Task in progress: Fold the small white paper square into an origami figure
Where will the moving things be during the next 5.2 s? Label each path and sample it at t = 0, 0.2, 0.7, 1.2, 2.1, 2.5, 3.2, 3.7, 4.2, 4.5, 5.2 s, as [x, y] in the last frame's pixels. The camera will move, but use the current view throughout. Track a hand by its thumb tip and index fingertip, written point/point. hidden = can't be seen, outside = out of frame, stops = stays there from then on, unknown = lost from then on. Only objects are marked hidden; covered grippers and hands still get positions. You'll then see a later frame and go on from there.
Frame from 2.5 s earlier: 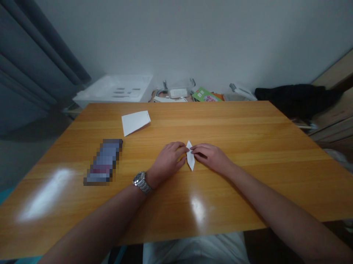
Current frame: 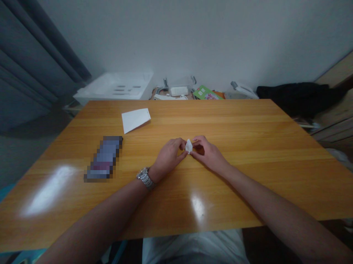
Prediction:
left hand: [187, 151]/[186, 148] [187, 151]/[185, 149] [186, 149]/[187, 146] [188, 152]/[187, 146] [185, 159]/[186, 151] [185, 162]/[187, 151] [183, 161]/[186, 152] [182, 159]/[185, 153] [182, 160]/[186, 152] stops
right hand: [191, 152]/[192, 142] [191, 153]/[189, 146] [192, 152]/[188, 148] [193, 153]/[187, 148] [189, 160]/[186, 145] [187, 162]/[182, 144] [186, 164]/[184, 146] [186, 165]/[184, 145] [188, 161]/[186, 144] [186, 158]/[184, 145] [188, 161]/[186, 144]

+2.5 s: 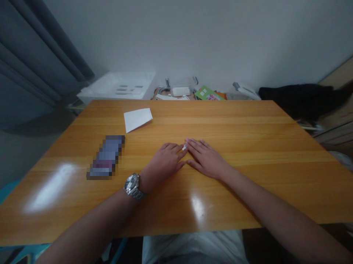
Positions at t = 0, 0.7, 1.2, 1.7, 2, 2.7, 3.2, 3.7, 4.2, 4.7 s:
right hand: [188, 162]/[183, 144] [187, 164]/[185, 146] [187, 165]/[185, 145] [189, 161]/[187, 144] [187, 158]/[185, 145] [189, 161]/[187, 144] [189, 161]/[187, 144] [191, 160]/[188, 143] [194, 156]/[195, 140] [196, 153]/[191, 147]

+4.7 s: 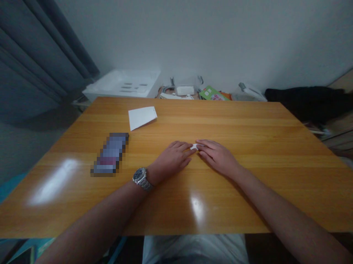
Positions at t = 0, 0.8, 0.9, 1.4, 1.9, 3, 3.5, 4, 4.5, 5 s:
left hand: [191, 159]/[197, 151] [191, 155]/[189, 155] [190, 155]/[189, 155] [191, 153]/[193, 152] [192, 151]/[193, 150] [191, 152]/[191, 153] stops
right hand: [201, 154]/[195, 147] [198, 156]/[194, 154] [198, 156]/[194, 154] [198, 154]/[196, 154] [198, 152]/[196, 151] [198, 153]/[198, 154] [199, 153]/[199, 154] [200, 152]/[200, 154] [201, 151]/[202, 153] [198, 152]/[198, 154]

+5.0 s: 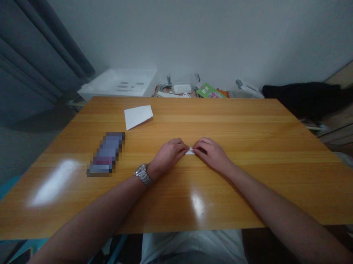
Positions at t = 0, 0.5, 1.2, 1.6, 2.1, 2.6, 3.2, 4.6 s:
left hand: [188, 151]/[189, 151] [189, 151]/[191, 148] [187, 149]/[189, 148] [187, 148]/[187, 149] [186, 149]/[187, 149] [190, 157]/[192, 153] [191, 162]/[193, 151] [193, 166]/[193, 153]
right hand: [194, 150]/[194, 152] [195, 148]/[196, 149] [193, 152]/[194, 148] [196, 149]/[194, 150] [195, 148]/[192, 148] [197, 153]/[192, 151] [198, 158]/[192, 145] [194, 158]/[189, 143]

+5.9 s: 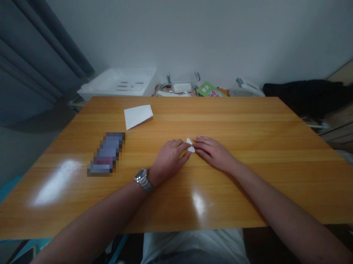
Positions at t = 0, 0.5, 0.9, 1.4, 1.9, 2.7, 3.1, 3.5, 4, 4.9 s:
right hand: [197, 151]/[191, 146] [192, 152]/[191, 144] [192, 152]/[192, 143] [194, 151]/[192, 144] [193, 151]/[192, 146] [194, 151]/[193, 150] [194, 153]/[192, 152] [195, 154]/[192, 155] [196, 154]/[192, 153] [196, 152]/[190, 150]

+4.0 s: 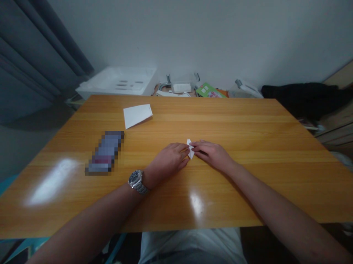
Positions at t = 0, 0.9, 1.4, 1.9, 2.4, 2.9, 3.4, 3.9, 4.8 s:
left hand: [189, 159]/[191, 153] [187, 154]/[186, 149] [188, 152]/[187, 151] [189, 154]/[188, 152] [188, 160]/[192, 151] [189, 163]/[192, 151] [188, 164]/[192, 152] [188, 164]/[194, 152] [188, 151]/[188, 150]

